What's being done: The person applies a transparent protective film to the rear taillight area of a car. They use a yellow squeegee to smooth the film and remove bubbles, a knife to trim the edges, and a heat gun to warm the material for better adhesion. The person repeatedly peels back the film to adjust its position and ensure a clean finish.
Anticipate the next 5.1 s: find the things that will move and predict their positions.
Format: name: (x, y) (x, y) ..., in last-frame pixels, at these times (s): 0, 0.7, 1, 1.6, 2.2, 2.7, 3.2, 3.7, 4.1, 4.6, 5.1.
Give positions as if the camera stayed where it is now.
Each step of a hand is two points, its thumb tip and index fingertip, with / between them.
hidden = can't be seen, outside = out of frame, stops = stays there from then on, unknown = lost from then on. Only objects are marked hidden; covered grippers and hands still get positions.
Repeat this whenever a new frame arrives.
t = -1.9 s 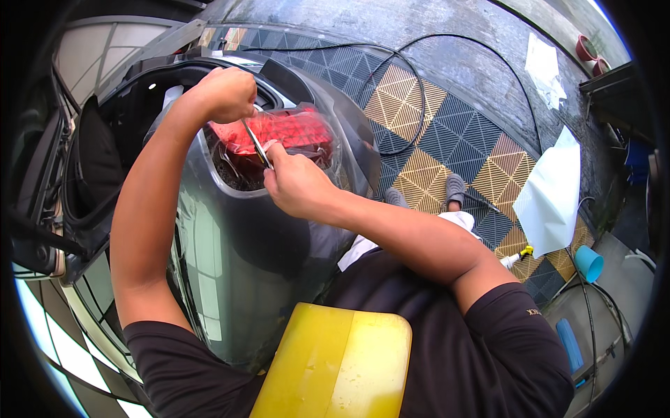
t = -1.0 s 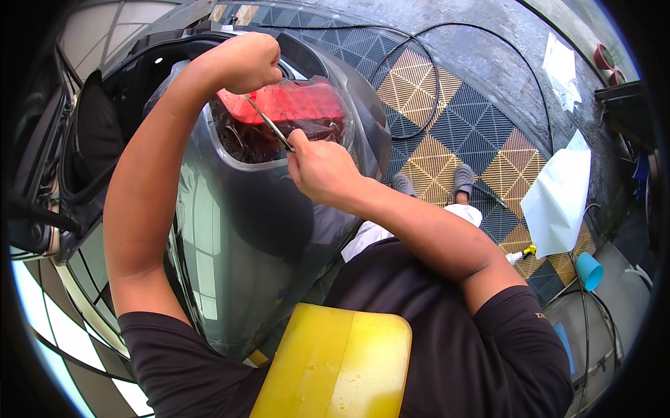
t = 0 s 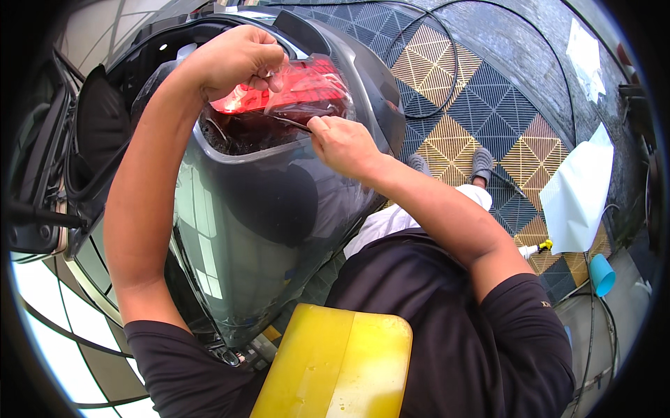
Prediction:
slim utility knife: (298, 124) (319, 123) (333, 119) (345, 118) (415, 104) (568, 140) (623, 158) hidden hidden hidden hidden
large transparent protective film sheet: (264, 193) (264, 193) (264, 193) (264, 193) (264, 193) (264, 193) (264, 193) (257, 154) (252, 146) (231, 160) (227, 169)
small transparent film offcut: (298, 89) (317, 86) (320, 83) (353, 72) (452, 91) (517, 116) hidden hidden hidden hidden hidden
left hand: (285, 55)/(268, 67) (303, 42)/(294, 53) (300, 34)/(295, 46) (349, 14)/(355, 22) outside (492, 103)/(485, 92) (452, 104)/(452, 99) (197, 96)/(190, 87) (195, 88)/(199, 93) (162, 119)/(165, 117) (157, 138)/(164, 142)
right hand: (314, 135)/(317, 132) (337, 131)/(338, 126) (350, 125)/(349, 121) (363, 119)/(358, 113) (426, 118)/(422, 109) (560, 148)/(552, 138) (622, 162)/(629, 169) (536, 236)/(528, 230) (528, 204)/(521, 199) (527, 167)/(524, 169) (360, 87)/(344, 51)

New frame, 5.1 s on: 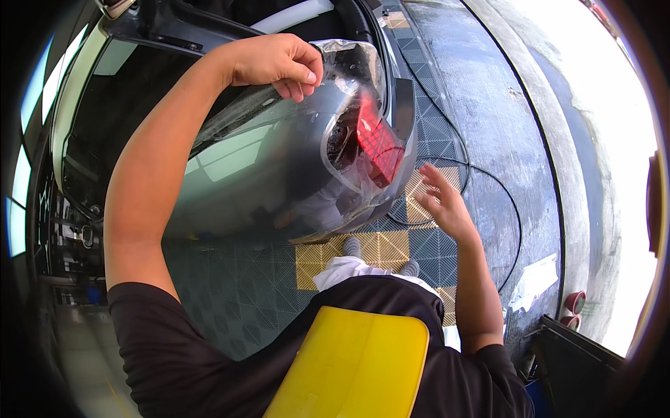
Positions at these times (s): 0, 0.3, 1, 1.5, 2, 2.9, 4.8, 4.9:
large transparent protective film sheet: (298, 141) (265, 123) (278, 94) (283, 86) (287, 68) (292, 80) (315, 74) (314, 75)
left hand: (314, 80)/(311, 88) (312, 99)/(318, 95) (320, 84)/(322, 94) (330, 72)/(325, 80) (347, 36)/(336, 49) (363, 68)/(345, 63) (375, 52)/(364, 45) (374, 52)/(363, 46)
right hand: (415, 195)/(426, 165) (364, 116)/(361, 99) (348, 131)/(342, 118) (361, 101)/(361, 108) (379, 87)/(373, 87) (381, 68)/(376, 82) (369, 66)/(376, 88) (368, 66)/(375, 88)

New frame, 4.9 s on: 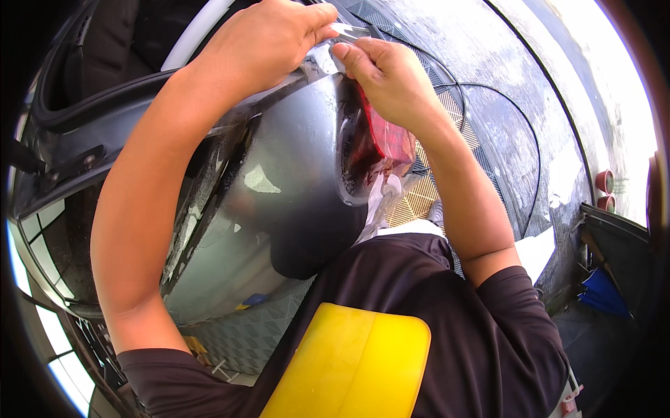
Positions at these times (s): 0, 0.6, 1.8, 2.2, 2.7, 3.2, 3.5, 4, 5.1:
slim utility knife: hidden hidden hidden hidden (459, 169) (431, 150) (414, 170) (383, 166) (370, 157)
large transparent protective film sheet: (293, 167) (291, 166) (316, 207) (323, 224) (310, 204) (315, 205) (316, 207) (310, 210) (307, 221)
left hand: (336, 28)/(314, 25) (341, 54)/(322, 44) (368, 112)/(360, 107) (378, 138)/(373, 128) (385, 97)/(378, 88) (399, 87)/(393, 78) (404, 83)/(396, 74) (415, 85)/(404, 74) (420, 88)/(411, 76)
right hand: (334, 49)/(356, 73) (343, 74)/(354, 83) (459, 259)/(459, 255) (472, 274)/(473, 274) (458, 198)/(449, 175) (426, 171)/(412, 160) (414, 180)/(397, 179) (376, 173)/(363, 176) (360, 159)/(355, 163)

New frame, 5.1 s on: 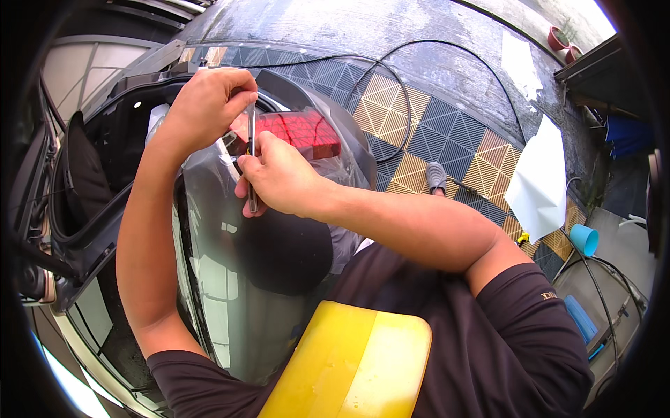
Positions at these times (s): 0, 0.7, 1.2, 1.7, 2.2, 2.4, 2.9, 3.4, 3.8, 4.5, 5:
slim utility knife: (251, 157) (259, 165) (263, 170) (264, 172) (271, 175) (271, 175) (273, 180) (275, 180) (280, 181) (307, 169) (425, 135)
large transparent protective film sheet: (241, 225) (244, 223) (245, 224) (247, 223) (249, 228) (250, 229) (250, 230) (251, 228) (253, 231) (262, 230) (219, 177)
left hand: (250, 93)/(243, 91) (245, 80)/(241, 81) (261, 128)/(248, 114) (246, 129)/(250, 130) (255, 130)/(250, 128) (257, 131)/(253, 132) (257, 131)/(257, 133) (259, 131)/(255, 131) (263, 132)/(261, 130) (285, 121)/(289, 125) (367, 59)/(370, 53)
right hand: (242, 162)/(249, 167) (263, 193)/(278, 195) (276, 198)/(288, 194) (274, 198)/(287, 194) (285, 204)/(297, 194) (286, 203)/(298, 192) (285, 205)/(297, 193) (289, 204)/(299, 193) (295, 205)/(305, 194) (339, 179)/(335, 170) (438, 145)/(446, 152)

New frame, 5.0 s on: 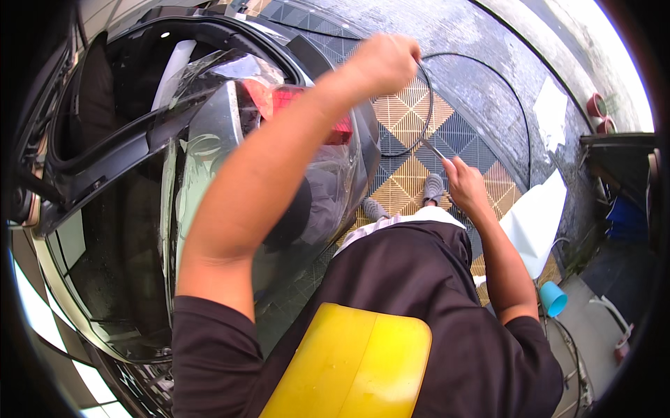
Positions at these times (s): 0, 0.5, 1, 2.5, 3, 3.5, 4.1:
large transparent protective film sheet: (225, 136) (225, 136) (233, 169) (227, 163) (219, 154) (224, 165) (239, 160)
left hand: (406, 64)/(411, 58) (260, 61)/(256, 26) (195, 83)/(196, 90) (200, 69)/(204, 74) (203, 63)/(208, 72) (212, 64)/(208, 77) (215, 60)/(205, 67)
right hand: (445, 166)/(451, 175) (482, 232)/(478, 219) (464, 215)/(462, 214) (238, 77)/(240, 80) (235, 79)/(232, 93) (236, 57)/(241, 61) (244, 47)/(252, 60)

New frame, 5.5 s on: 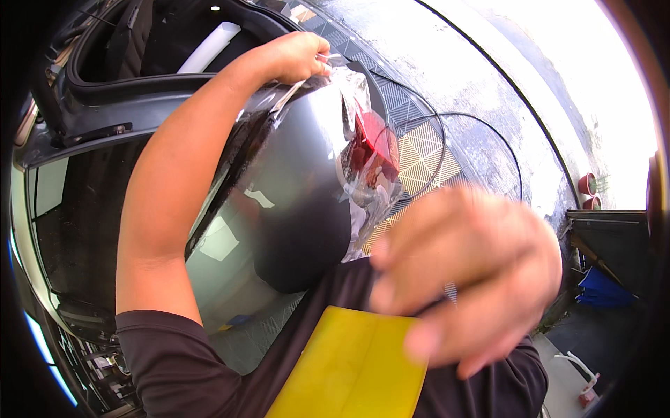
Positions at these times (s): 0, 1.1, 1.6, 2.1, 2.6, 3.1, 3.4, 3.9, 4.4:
yellow squeegee: (353, 365) (372, 59) (323, 115) (299, 172) (279, 186) (321, 124) (316, 145) (315, 114) (215, 307)
large transparent protective film sheet: (298, 162) (296, 170) (276, 216) (268, 235) (253, 251) (254, 241) (295, 198) (285, 189) (285, 189)
left hand: (330, 73)/(322, 63) (282, 97)/(280, 66) (231, 148)/(233, 134) (210, 179)/(205, 180) (219, 160)/(220, 153) (201, 192)/(202, 176) (247, 123)/(245, 103) (157, 246)/(150, 226) (224, 351)/(224, 345)
right hand: (425, 293)/(390, 249) (374, 79)/(376, 68) (337, 140)/(313, 119) (305, 192)/(276, 170) (271, 218)/(246, 199) (333, 138)/(304, 124) (325, 157)/(292, 152) (334, 117)/(310, 104) (206, 330)/(205, 326)

